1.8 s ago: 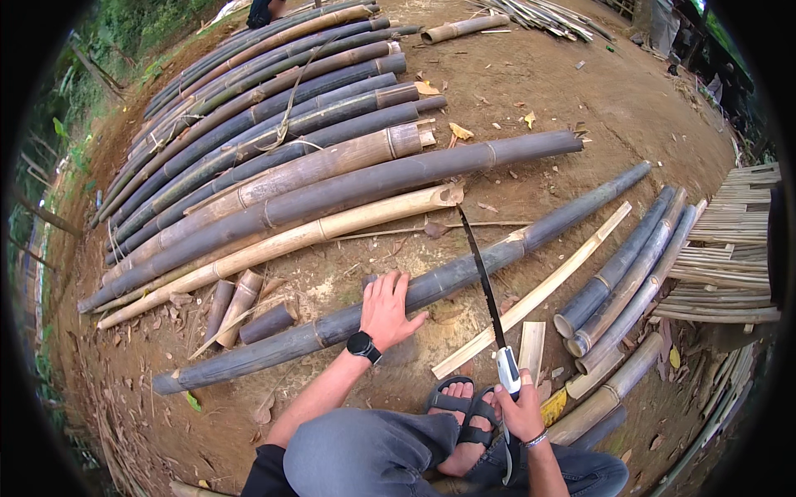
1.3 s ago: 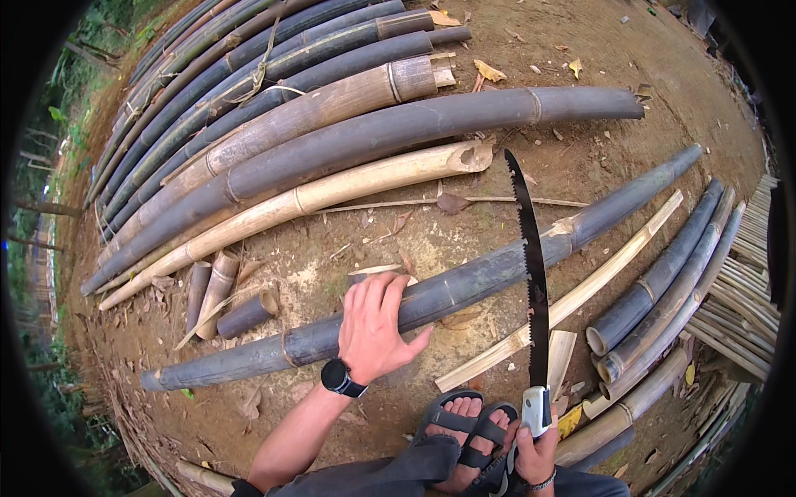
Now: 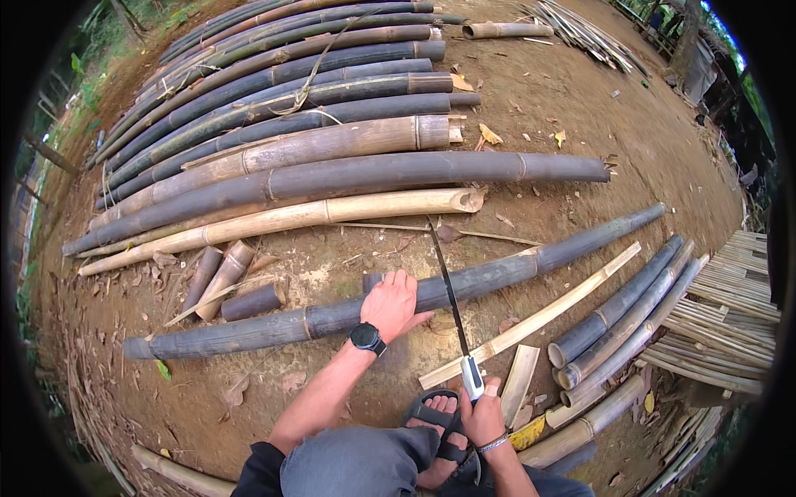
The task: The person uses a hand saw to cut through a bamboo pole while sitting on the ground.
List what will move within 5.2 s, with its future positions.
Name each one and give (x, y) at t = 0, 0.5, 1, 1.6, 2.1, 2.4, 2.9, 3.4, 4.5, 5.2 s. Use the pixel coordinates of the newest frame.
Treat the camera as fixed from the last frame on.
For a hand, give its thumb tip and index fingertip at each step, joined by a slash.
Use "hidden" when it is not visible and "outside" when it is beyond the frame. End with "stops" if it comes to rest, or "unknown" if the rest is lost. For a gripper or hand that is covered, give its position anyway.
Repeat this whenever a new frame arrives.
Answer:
right hand: (461, 390)/(485, 380) (465, 383)/(485, 374) (469, 410)/(492, 402) (469, 377)/(490, 369) (474, 411)/(496, 402) (466, 392)/(488, 383) (478, 419)/(500, 409) (467, 386)/(489, 376) (460, 386)/(483, 380) (459, 386)/(483, 381)

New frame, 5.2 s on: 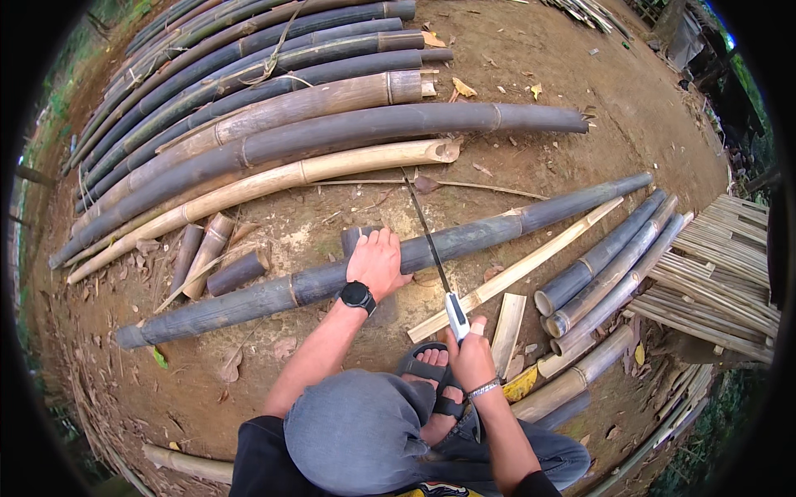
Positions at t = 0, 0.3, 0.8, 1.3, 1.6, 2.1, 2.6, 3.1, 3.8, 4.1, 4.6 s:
right hand: (449, 337)/(472, 331) (451, 342)/(474, 337) (456, 364)/(479, 357) (447, 335)/(469, 329) (449, 339)/(470, 332) (453, 361)/(476, 354) (448, 338)/(468, 331) (454, 360)/(475, 352) (464, 378)/(486, 367) (463, 373)/(484, 363) (461, 354)/(482, 342)

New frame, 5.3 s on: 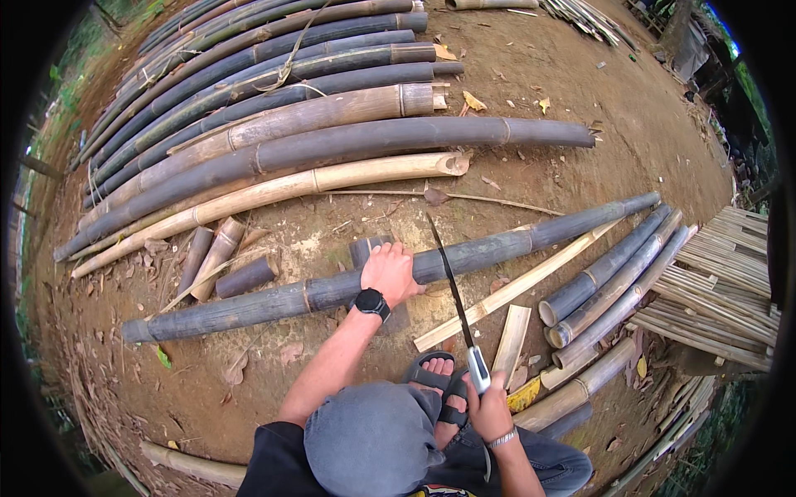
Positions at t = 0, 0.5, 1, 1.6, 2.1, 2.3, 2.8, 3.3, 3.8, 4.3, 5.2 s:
right hand: (468, 372)/(488, 361) (470, 385)/(487, 371) (466, 395)/(489, 378) (470, 390)/(490, 375) (473, 406)/(494, 391) (466, 382)/(487, 371) (473, 403)/(495, 388) (469, 376)/(489, 363) (473, 395)/(494, 381) (471, 388)/(491, 373) (474, 399)/(495, 384)

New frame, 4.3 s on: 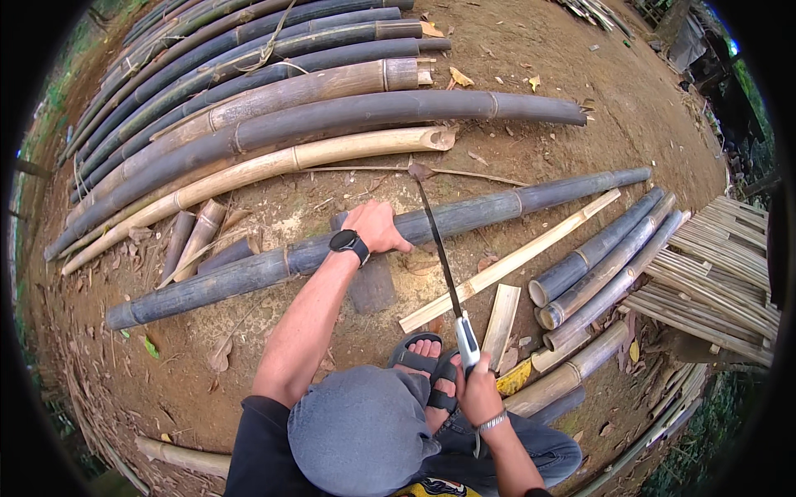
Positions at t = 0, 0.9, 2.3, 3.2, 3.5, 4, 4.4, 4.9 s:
long blue-grey bamboo pole: (407, 230) (407, 230) (406, 228) (405, 232) (405, 232) (411, 238) (416, 252) (410, 235)
left hand: (404, 252)/(382, 232) (404, 251)/(383, 231) (406, 248)/(381, 231) (405, 255)/(384, 234) (405, 249)/(383, 230) (409, 258)/(387, 239) (417, 271)/(396, 249) (395, 255)/(387, 228)
right hand: (460, 371)/(481, 355) (463, 382)/(485, 367) (464, 368)/(486, 352) (465, 378)/(486, 357) (474, 392)/(496, 371) (471, 383)/(494, 365) (464, 352)/(485, 334) (449, 329)/(470, 314)

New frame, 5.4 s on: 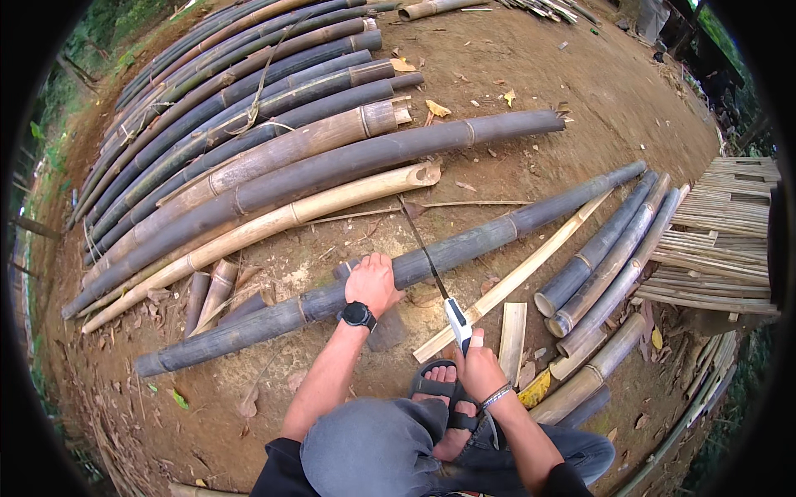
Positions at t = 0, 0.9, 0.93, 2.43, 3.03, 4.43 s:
right hand: (457, 354)/(477, 340) (474, 383)/(492, 368) (471, 373)/(488, 358) (481, 407)/(498, 390) (474, 366)/(492, 348) (479, 408)/(498, 391)

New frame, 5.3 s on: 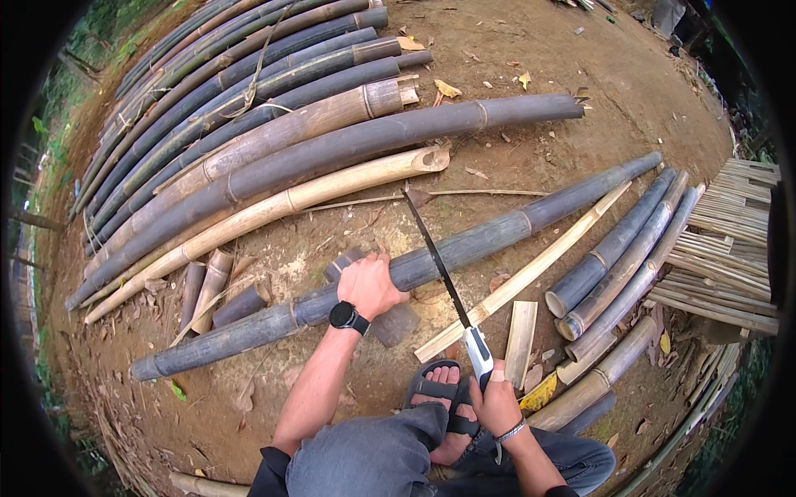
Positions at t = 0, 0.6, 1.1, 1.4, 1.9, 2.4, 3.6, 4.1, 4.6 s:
right hand: (470, 383)/(490, 363) (465, 370)/(485, 359) (471, 373)/(489, 357) (472, 379)/(490, 365) (464, 378)/(484, 365) (468, 366)/(486, 350) (484, 420)/(503, 405) (478, 399)/(498, 383) (483, 386)/(501, 369)

